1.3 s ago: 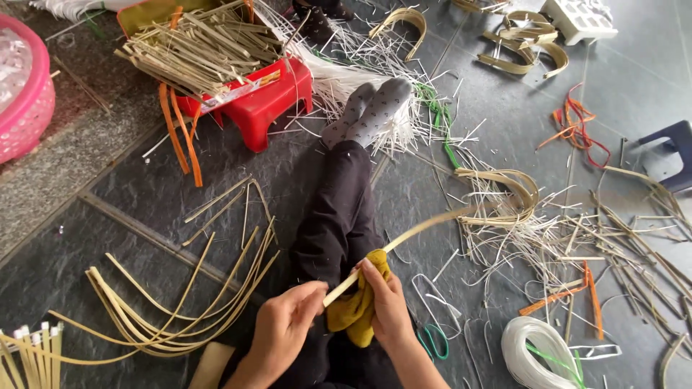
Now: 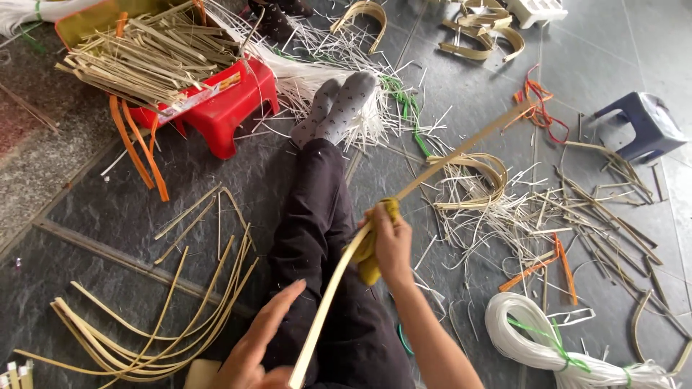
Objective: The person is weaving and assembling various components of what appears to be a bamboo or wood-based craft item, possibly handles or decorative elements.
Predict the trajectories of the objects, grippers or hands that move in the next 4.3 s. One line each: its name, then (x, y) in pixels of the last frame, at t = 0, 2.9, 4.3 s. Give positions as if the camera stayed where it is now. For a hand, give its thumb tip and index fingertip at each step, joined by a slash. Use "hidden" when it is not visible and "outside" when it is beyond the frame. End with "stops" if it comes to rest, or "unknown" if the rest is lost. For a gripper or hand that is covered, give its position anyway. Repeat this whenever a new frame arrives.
long bamboo strip: (398, 198) outside hidden
bunch of long curved bamboo strips: (151, 351) outside (84, 313)
few thin bamboo sticks: (203, 219) (203, 219) (227, 226)
left hand: (309, 344)/(301, 288) (238, 373)/(183, 325) (225, 254)/(217, 246)
right hand: (381, 206)/(369, 214) (466, 340)/(478, 317) (261, 236)/(265, 227)

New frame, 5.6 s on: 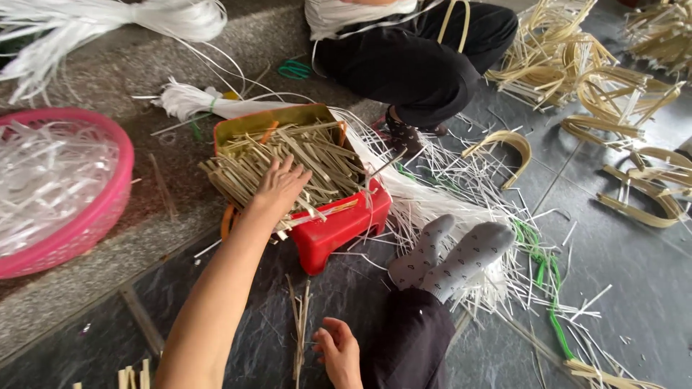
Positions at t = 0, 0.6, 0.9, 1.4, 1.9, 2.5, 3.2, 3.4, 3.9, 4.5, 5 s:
handful of short bamboo sticks: (283, 164) (284, 157) (284, 156) (276, 145) (257, 136) (255, 329) (288, 324) (288, 324) (293, 322) (308, 313) (308, 313)
short bamboo stick: hidden hidden hidden hidden hidden hidden hidden (250, 321) (250, 321) (250, 321) (270, 325)
left hand: (282, 187)/(309, 165) (285, 184)/(296, 178) (281, 153)/(301, 140) (282, 152)/(306, 147) (269, 153)/(285, 147) (272, 386)/(279, 363) (245, 360)/(284, 334) (250, 358)/(254, 338) (284, 304)/(266, 293) (255, 351)/(245, 337) (271, 338)/(265, 314)
right hand: (322, 328)/(324, 321) (326, 325)/(327, 318) (328, 321)/(327, 315) (328, 320)/(328, 315) (331, 320)/(330, 314) (354, 308)/(349, 301) (348, 312)/(350, 301) (341, 314)/(349, 296) (329, 311)/(345, 300) (333, 306)/(335, 299) (343, 308)/(341, 302)

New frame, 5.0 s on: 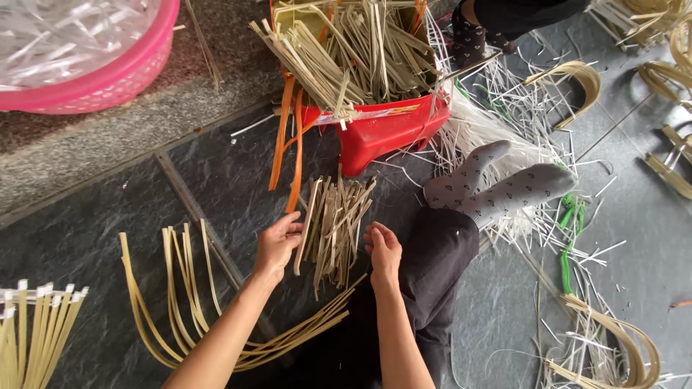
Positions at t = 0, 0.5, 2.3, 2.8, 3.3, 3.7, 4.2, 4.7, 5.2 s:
short bamboo stick: (307, 225) (323, 290) hidden hidden outside outside outside outside outside
left hand: (303, 237)/(299, 214) (319, 282)/(333, 274) unknown
right hand: (376, 230)/(373, 224) (369, 269)/(362, 258) outside unknown

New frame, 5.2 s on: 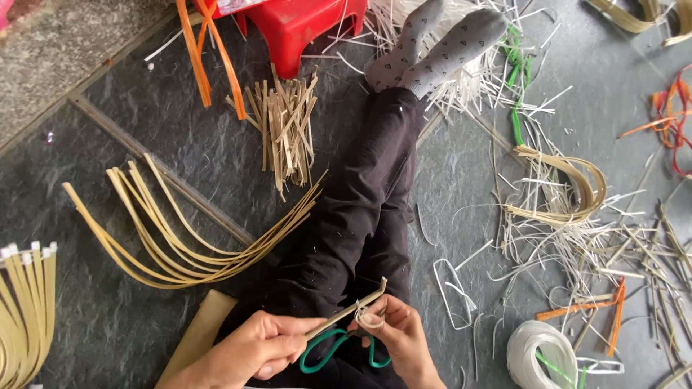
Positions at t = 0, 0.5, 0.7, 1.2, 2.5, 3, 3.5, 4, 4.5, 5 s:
green-handled scissors: (348, 341) (387, 332) (349, 358) (467, 286) (365, 350) (354, 329) (337, 346) (357, 348) (437, 290) (388, 299)
short bamboo stick: (344, 313) (319, 287) (353, 307) (306, 341) (346, 308) (355, 287) (359, 287) (322, 276) (317, 298) (337, 303)
left hand: (303, 340)/(333, 319) (282, 320)/(303, 295) (309, 333)/(336, 313) (264, 361)/(292, 340) (346, 299)/(352, 298) (334, 318)/(346, 293) (331, 310)/(351, 295) (301, 300)/(319, 281) (289, 327)/(313, 305) (314, 320)/(334, 305)
right hand: (366, 311)/(367, 317) (422, 309)/(420, 310) (358, 322)/(361, 322) (495, 285)/(482, 288) (373, 305)/(352, 292) (370, 294)/(366, 288) (354, 311)/(356, 311) (382, 304)/(382, 306) (454, 271)/(448, 276) (433, 275)/(423, 275)

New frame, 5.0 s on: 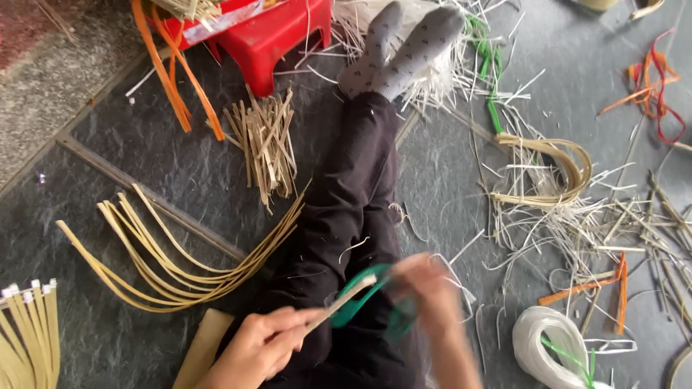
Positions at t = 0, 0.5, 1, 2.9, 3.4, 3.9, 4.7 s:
green-handled scissors: (376, 297) (434, 354) (432, 356) hidden hidden hidden hidden
short bamboo stick: (330, 310) (303, 288) (290, 282) (387, 289) (237, 195) (199, 176) (199, 176)
left hand: (305, 330)/(324, 312) (287, 292)/(313, 277) (288, 295)/(301, 270) unknown
right hand: (416, 267)/(408, 268) (427, 325)/(430, 314) (385, 238)/(387, 231) (392, 249)/(388, 240) (331, 208)/(324, 193) (272, 187)/(286, 188) (303, 229)/(298, 229)

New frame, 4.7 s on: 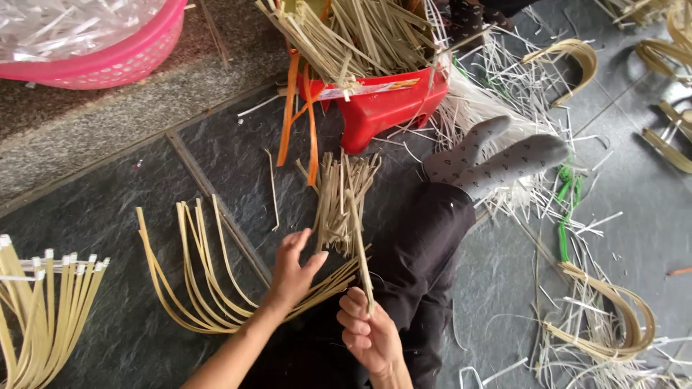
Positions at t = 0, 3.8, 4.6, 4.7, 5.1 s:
short bamboo stick: (360, 251) (386, 368) outside outside (338, 378)
left hand: (324, 254)/(314, 234) outside/(366, 385) outside outside outside

